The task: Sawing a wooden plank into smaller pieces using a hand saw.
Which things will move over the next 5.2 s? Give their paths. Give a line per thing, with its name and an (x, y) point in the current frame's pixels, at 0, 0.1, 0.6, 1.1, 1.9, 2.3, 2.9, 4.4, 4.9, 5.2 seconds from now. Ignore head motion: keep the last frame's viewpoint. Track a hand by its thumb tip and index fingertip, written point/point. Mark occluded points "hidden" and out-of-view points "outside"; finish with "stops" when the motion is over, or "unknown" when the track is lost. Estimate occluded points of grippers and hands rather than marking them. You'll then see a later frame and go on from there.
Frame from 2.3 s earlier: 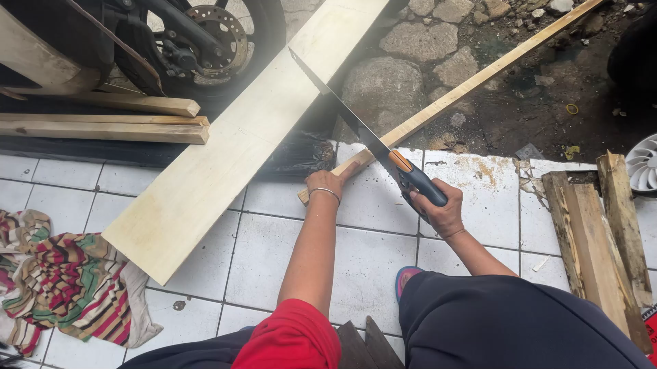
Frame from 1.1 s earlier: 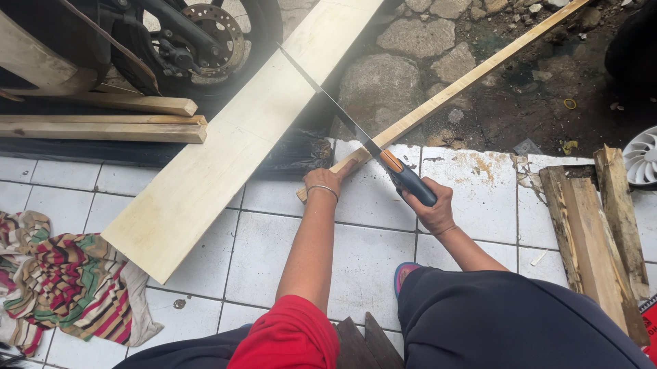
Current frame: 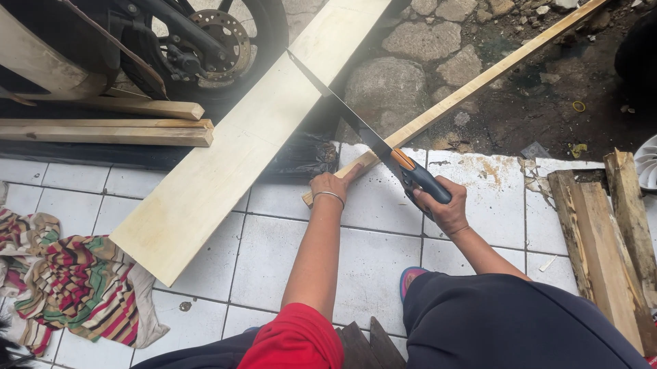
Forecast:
hand saw with blue blade and orange-black handle: (374, 141) (371, 139) (373, 141) (394, 160) (379, 139) (381, 136) (404, 157) (650, 256) (592, 232) (525, 201)
long thin wooden strip: (455, 98) (454, 99) (450, 100) (450, 101) (458, 96) (458, 96) (459, 98) (478, 101) (489, 94) (479, 97)
left hand: (336, 192)/(360, 162) (337, 190)/(361, 161) (335, 188)/(361, 159) (333, 188)/(361, 158) (337, 188)/(361, 160) (336, 188)/(362, 160) (332, 185)/(361, 158) (388, 220)/(388, 178) (355, 204)/(347, 165) (347, 196)/(340, 173)
right hand: (417, 191)/(420, 191) (417, 191)/(420, 191) (409, 194)/(412, 195) (435, 219)/(437, 217) (415, 197)/(418, 197) (414, 198)/(416, 197) (435, 219)/(435, 218) (509, 237)/(523, 248) (476, 238)/(501, 250) (425, 179)/(438, 176)

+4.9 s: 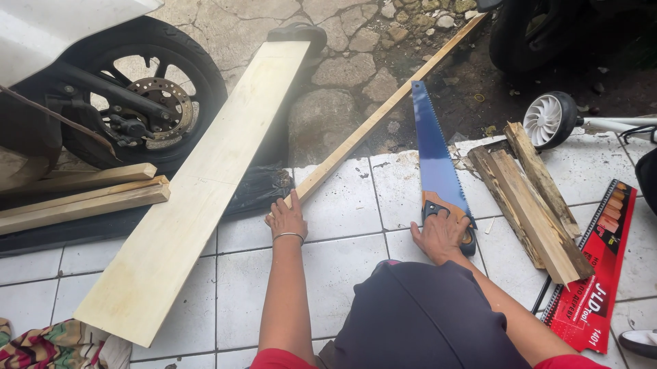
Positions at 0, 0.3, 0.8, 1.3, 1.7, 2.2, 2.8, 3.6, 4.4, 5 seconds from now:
hand saw with blue blade and orange-black handle: (439, 174) (413, 166) stops
long thin wooden strip: (388, 107) (382, 111) (391, 123) (338, 108) (301, 87) (275, 56) (129, 59) (218, 251) (275, 225) (272, 206)
left hand: (304, 222)/(290, 189) (296, 217)/(286, 198) (301, 249)/(295, 236) (281, 271)/(271, 262) (317, 234)/(294, 229) (285, 118)/(263, 95) (232, 88)/(227, 92) (210, 234)/(220, 244) (283, 205)/(290, 209) (305, 187)/(295, 176)
right hand: (413, 226)/(435, 231) (359, 186)/(370, 182) (328, 192)/(338, 190) (297, 206)/(306, 191) (284, 159)/(300, 154) (284, 127)/(289, 112) (277, 157)/(287, 143) (281, 181)/(277, 161) (365, 166)/(350, 136) (390, 188)/(395, 163)

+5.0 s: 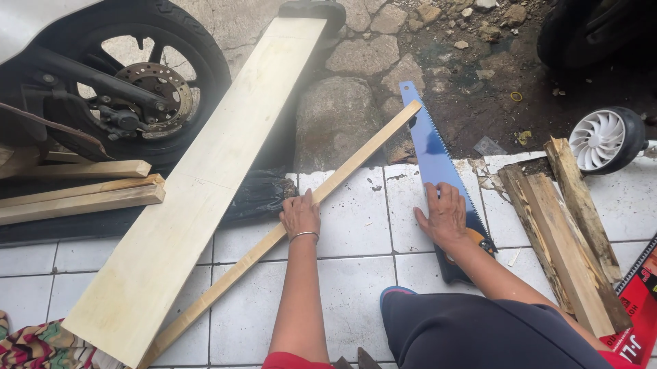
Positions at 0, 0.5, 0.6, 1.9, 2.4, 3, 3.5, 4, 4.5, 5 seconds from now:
hand saw with blue blade and orange-black handle: (439, 176) (439, 176) (439, 176) (464, 158) (454, 121) (431, 142) (434, 145) (438, 149) (426, 142) (451, 160)
long thin wooden strip: (282, 229) (299, 238) (299, 237) (289, 244) (311, 226) (334, 219) (349, 205) (353, 202) (346, 207) (347, 210)
left hand: (319, 204)/(309, 190) (333, 219)/(327, 208) (331, 219)/(327, 205) (387, 237)/(367, 201) (344, 205)/(343, 188) (373, 188)/(377, 172) (396, 187)/(387, 167) (391, 189)/(387, 169) (385, 185)/(389, 169) (383, 186)/(388, 168)
right hand: (416, 212)/(425, 185) (428, 222)/(445, 193) (432, 231)/(457, 202) (464, 231)/(478, 228) (490, 173)/(494, 167) (472, 167)/(475, 162) (476, 169)/(483, 172) (477, 173)/(484, 177) (467, 169)/(468, 165) (499, 192)/(498, 187)

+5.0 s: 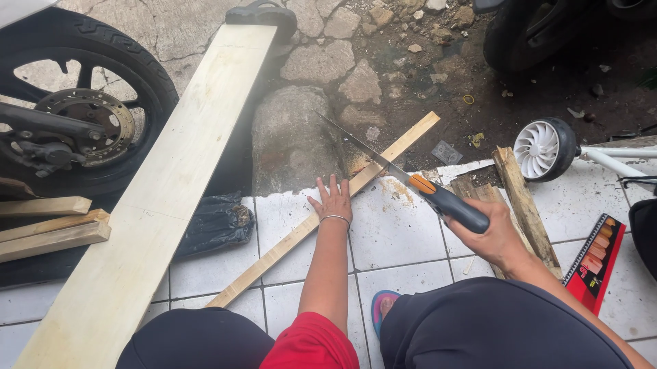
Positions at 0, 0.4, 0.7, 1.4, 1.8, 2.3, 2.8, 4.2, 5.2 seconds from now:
hand saw with blue blade and orange-black handle: (402, 175) (416, 174) (403, 169) (412, 186) (384, 177) (376, 173) (376, 174) (408, 167) (414, 168)
long thin wooden strip: (303, 230) (301, 226) (303, 225) (255, 273) (253, 267) (240, 264) (227, 284) (260, 219) (253, 217)
left hand: (339, 201)/(344, 180) (338, 198)/(344, 179) (340, 198)/(345, 180) (316, 209)/(299, 185) (235, 217)/(229, 193) (261, 293)/(236, 256) (229, 299)/(215, 285) (317, 190)/(311, 166) (369, 194)/(352, 182)
right hand: (444, 219)/(444, 211) (462, 217)/(461, 210) (448, 213)/(450, 209) (447, 221)/(448, 221) (412, 222)/(419, 221) (402, 231)/(409, 229) (408, 235)/(414, 234) (429, 218)/(433, 210) (437, 216)/(438, 211)

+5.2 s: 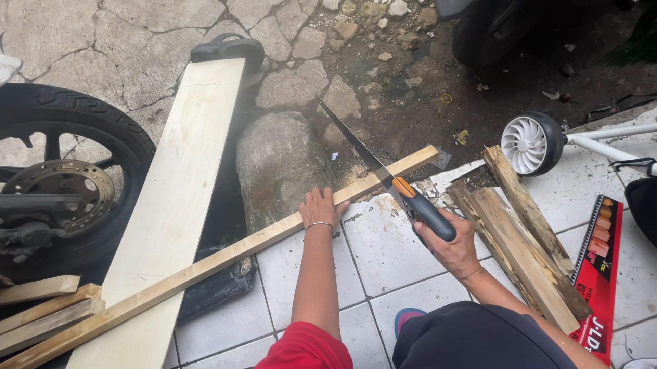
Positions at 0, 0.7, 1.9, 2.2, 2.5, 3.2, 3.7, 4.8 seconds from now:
hand saw with blue blade and orange-black handle: (388, 179) (381, 183) (378, 184) (362, 174) (386, 197) (389, 196) (394, 194) (429, 196)
long thin wooden strip: (236, 251) (242, 255) (250, 260) (242, 266) (237, 263) (254, 261) (274, 247) (293, 244)
left hand: (349, 204)/(331, 195) (348, 211)/(333, 202) (349, 212)/(335, 203) (351, 215)/(338, 206) (349, 215)/(336, 207) (367, 213)/(350, 201) (365, 214)/(350, 199) (367, 222)/(356, 203)
right hand: (418, 224)/(418, 217) (412, 221)/(415, 218) (413, 216)/(414, 220) (388, 203)/(394, 204) (423, 239)/(420, 230) (428, 240)/(428, 236) (427, 242)/(437, 246) (434, 285)/(449, 279)

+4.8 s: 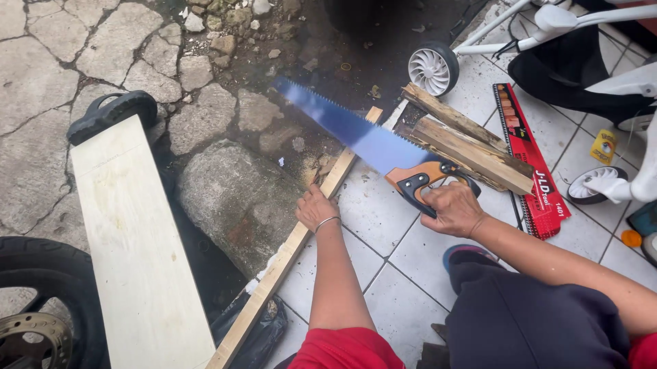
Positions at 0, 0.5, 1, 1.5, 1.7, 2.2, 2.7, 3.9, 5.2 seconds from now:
hand saw with blue blade and orange-black handle: (378, 147) (456, 115) (460, 123) (454, 118) (458, 109) (448, 114) (439, 124) stops
long thin wooden strip: (282, 261) (280, 256) (280, 250) (279, 267) (272, 284) (259, 313) (284, 316) (269, 329) (266, 320)
short wooden block: (475, 156) (475, 156) (475, 156) (475, 156) (475, 156) (475, 156) (547, 200) (388, 242) (334, 241)
left hand: (335, 200)/(316, 190) (337, 200)/(317, 188) (335, 196)/(314, 186) (342, 198)/(326, 192) (344, 203)/(329, 196) (327, 230)/(312, 226) (350, 233)/(335, 229) (355, 228)/(340, 221) (341, 227)/(331, 223)
right hand: (424, 216)/(431, 204) (475, 200)/(488, 197) (493, 185)/(499, 178) (489, 184)/(495, 173) (486, 173)/(493, 162) (486, 168)/(491, 150) (448, 171)/(453, 149) (391, 244)/(386, 219) (406, 218)/(410, 196)

